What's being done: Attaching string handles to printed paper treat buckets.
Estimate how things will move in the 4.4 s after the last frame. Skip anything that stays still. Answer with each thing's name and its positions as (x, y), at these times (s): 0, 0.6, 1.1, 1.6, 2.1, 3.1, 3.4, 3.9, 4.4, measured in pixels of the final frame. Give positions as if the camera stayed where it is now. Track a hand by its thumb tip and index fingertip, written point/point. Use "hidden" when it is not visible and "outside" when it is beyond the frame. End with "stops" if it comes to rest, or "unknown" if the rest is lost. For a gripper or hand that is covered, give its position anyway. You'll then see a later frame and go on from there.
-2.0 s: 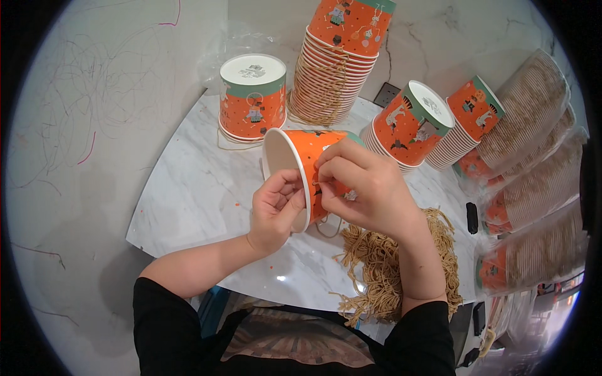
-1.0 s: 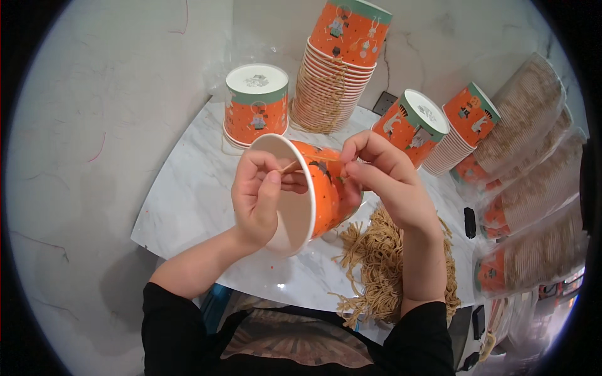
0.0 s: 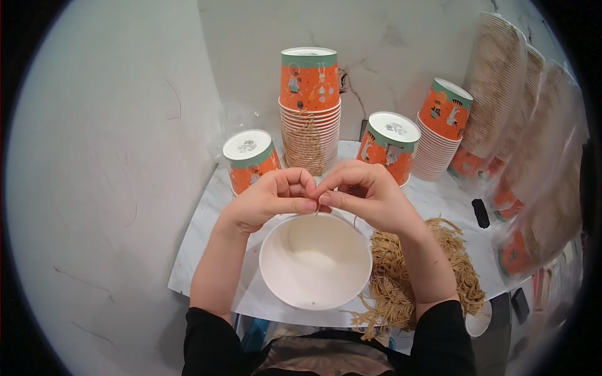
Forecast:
orange printed paper bucket: (316, 259) (314, 262) (321, 254) (326, 260) (343, 241) (341, 233) (342, 235) (340, 237) (328, 237)
tan twine string: (318, 202) (321, 192) (315, 176) (324, 185) (325, 179) (319, 193) (317, 200) (316, 200) (310, 201)
left hand: (316, 206)/(315, 194) (319, 191)/(325, 196) (305, 177)/(308, 185) (311, 187)/(317, 191) (327, 190)/(317, 164) (314, 194)/(315, 185) (310, 203)/(311, 195) (312, 194)/(310, 194) (309, 184)/(310, 193)
right hand: (325, 200)/(320, 194) (326, 188)/(327, 185) (342, 186)/(334, 174) (337, 185)/(334, 179) (334, 180)/(335, 175) (331, 189)/(333, 183) (327, 195)/(330, 188) stops

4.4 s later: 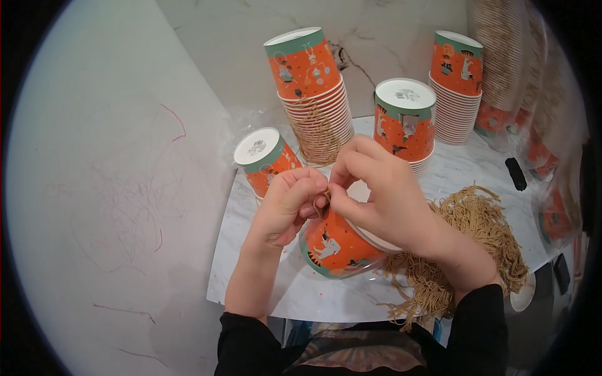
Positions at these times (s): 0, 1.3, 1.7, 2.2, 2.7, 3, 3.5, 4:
orange printed paper bucket: (348, 235) (348, 219) (350, 217) (354, 223) (354, 226) (347, 229) stops
tan twine string: (324, 199) (332, 180) (333, 176) (331, 179) (325, 178) stops
left hand: (320, 179)/(323, 189) (324, 178)/(328, 176) (318, 168)/(328, 169) (321, 169)/(328, 173) (317, 165)/(321, 170) (311, 162)/(314, 166) stops
right hand: (337, 192)/(343, 184) (340, 180)/(344, 174) (343, 176)/(348, 168) (341, 179)/(344, 170) (334, 182)/(341, 176) (337, 183)/(342, 177) (340, 190)/(343, 183) (338, 183)/(341, 179)

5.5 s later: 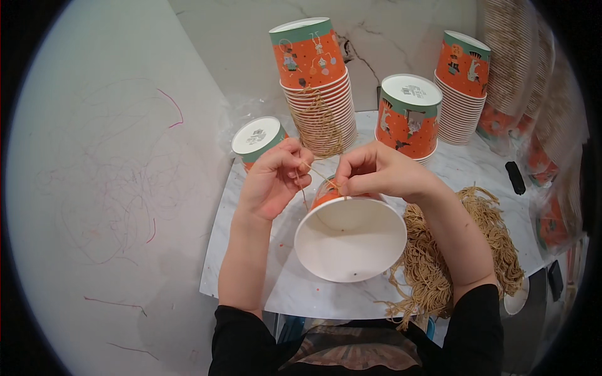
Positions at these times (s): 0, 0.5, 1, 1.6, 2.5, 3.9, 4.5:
orange printed paper bucket: (349, 231) (341, 235) (339, 237) (345, 219) (330, 211) (331, 178) (351, 178)
tan twine string: (325, 179) (327, 179) (325, 172) (342, 143) (345, 171) (335, 159) (429, 147)
left hand: (300, 161)/(288, 158) (310, 157)/(302, 152) (316, 153)/(304, 152) (308, 162)/(312, 158) (335, 192)/(335, 166) (347, 226)/(320, 205) (375, 229)/(365, 195)
right hand: (345, 192)/(346, 194) (339, 192)/(340, 196) (338, 166)/(332, 187) (404, 92)/(390, 92) (353, 167)/(346, 146) (364, 159)/(367, 150) (455, 113)/(460, 105)

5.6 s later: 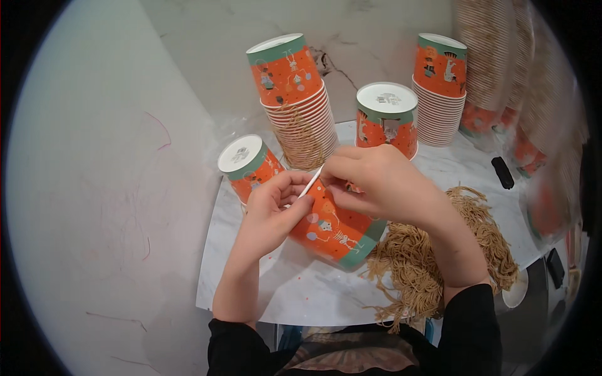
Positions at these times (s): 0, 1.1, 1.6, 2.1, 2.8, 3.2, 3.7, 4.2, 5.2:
orange printed paper bucket: (337, 218) (321, 217) (318, 207) (337, 241) (349, 254) (348, 252) (342, 249) (336, 255) (335, 257)
tan twine string: (325, 179) (317, 178) (325, 172) (313, 187) (314, 198) (314, 196) (314, 200) (317, 197) (309, 243)
left hand: (310, 198)/(314, 182) (305, 184)/(316, 178) (301, 179)/(299, 174) (308, 180)/(306, 175) (305, 194)/(304, 183) (307, 194)/(307, 177) (303, 201)/(300, 195) (308, 217)/(307, 198) (306, 201)/(304, 196)
right hand: (336, 191)/(339, 181) (326, 188)/(329, 175) (343, 173)/(340, 165) (325, 186)/(325, 181) (329, 201)/(330, 196) (325, 203)/(328, 196) (325, 189)/(328, 189) (323, 192)/(326, 190) (317, 194)/(317, 190)

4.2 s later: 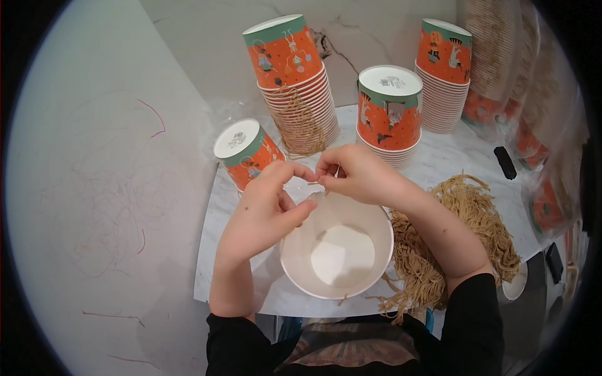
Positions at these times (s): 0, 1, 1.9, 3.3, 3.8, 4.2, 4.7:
tan twine string: (316, 183) (308, 232) (312, 232) (319, 230) (327, 230) (323, 242) (319, 249)
left hand: (307, 205)/(305, 185) (304, 188)/(302, 182) (305, 184)/(306, 182) (309, 171)/(309, 170) (311, 171)/(310, 168) (302, 192)/(304, 189) (300, 194)/(299, 190)
right hand: (322, 179)/(325, 176) (316, 180)/(315, 176) (317, 178)/(317, 169) (318, 175)/(320, 168) (318, 174)/(319, 168) (315, 194)/(312, 188) (310, 199)/(306, 192)

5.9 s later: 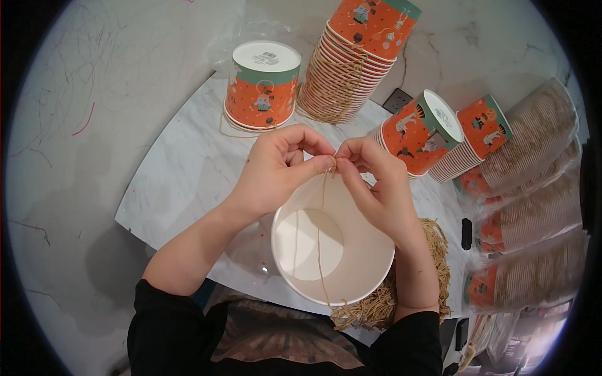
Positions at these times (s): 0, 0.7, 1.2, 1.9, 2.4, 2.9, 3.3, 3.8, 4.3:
orange printed paper bucket: (332, 239) (331, 239) (331, 239) (330, 239) (329, 238) (330, 239) (330, 239) (340, 250) (342, 249)
tan twine string: (320, 229) (316, 231) (308, 230) (307, 228) (305, 228) (310, 229) (312, 229) (323, 234) (329, 239)
left hand: (328, 161)/(328, 155) (318, 166)/(322, 164) (325, 159)/(324, 160) (317, 160)/(314, 160) (316, 157)/(316, 162) (316, 152)/(318, 158) (319, 152)/(320, 155) (331, 156)/(328, 159) (332, 167)/(325, 150)
right hand: (340, 164)/(343, 156) (340, 164)/(342, 157) (334, 168)/(340, 157) (342, 167)/(346, 162) (336, 168)/(338, 162) (336, 175)/(335, 166) (336, 177)/(335, 166) (340, 164)/(341, 168) (342, 173)/(342, 171)

